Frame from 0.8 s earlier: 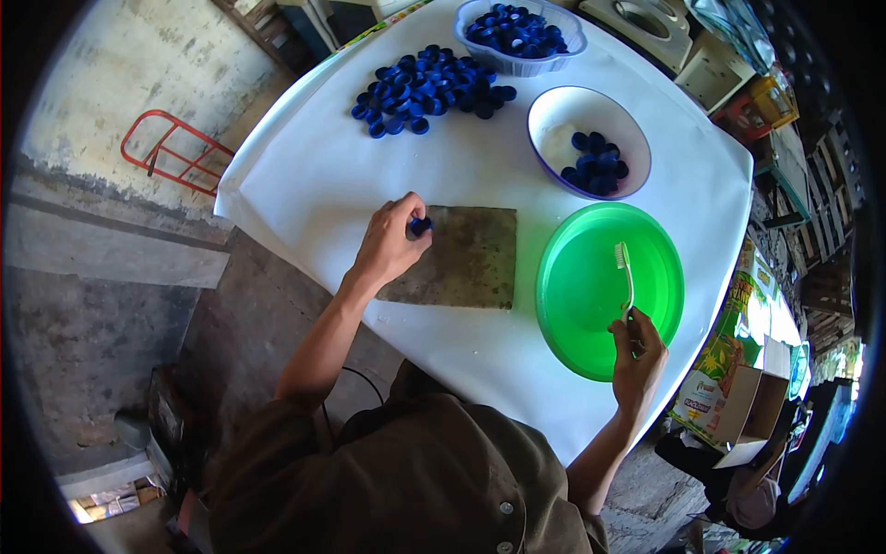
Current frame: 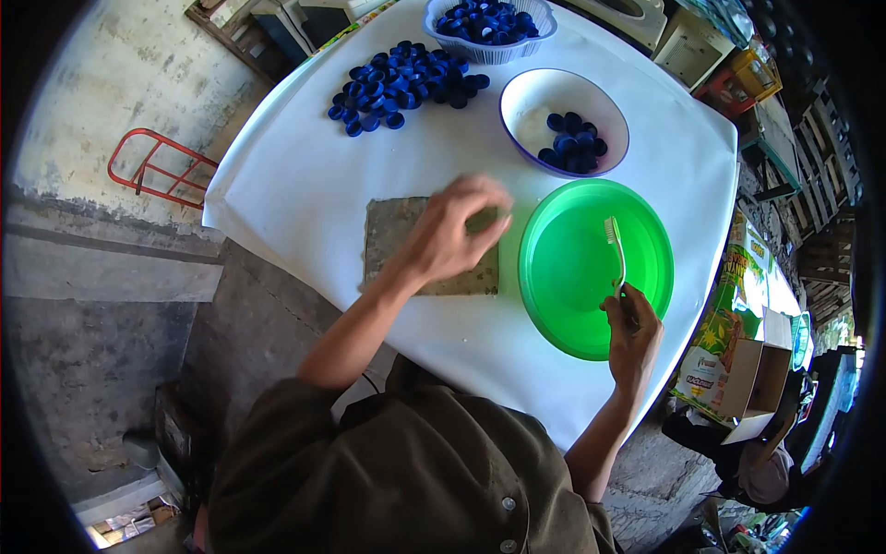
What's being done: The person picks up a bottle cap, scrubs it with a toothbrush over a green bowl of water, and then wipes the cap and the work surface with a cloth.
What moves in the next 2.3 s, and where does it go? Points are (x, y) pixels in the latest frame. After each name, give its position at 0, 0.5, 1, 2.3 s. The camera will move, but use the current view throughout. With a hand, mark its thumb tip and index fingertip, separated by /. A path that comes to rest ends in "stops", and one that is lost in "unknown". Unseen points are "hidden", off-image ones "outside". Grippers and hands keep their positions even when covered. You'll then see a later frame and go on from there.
white toothbrush: (622, 270) (617, 270) (618, 270) (570, 313)
gray-brown cloth: (415, 240) (420, 246) (414, 245) (333, 213)
left hand: (505, 229)/(506, 199) (486, 271)/(497, 248) (475, 254)/(473, 250) (383, 215)/(378, 186)
right hand: (610, 298)/(619, 285) (604, 302)/(614, 287) (607, 299)/(614, 285) (566, 351)/(587, 325)

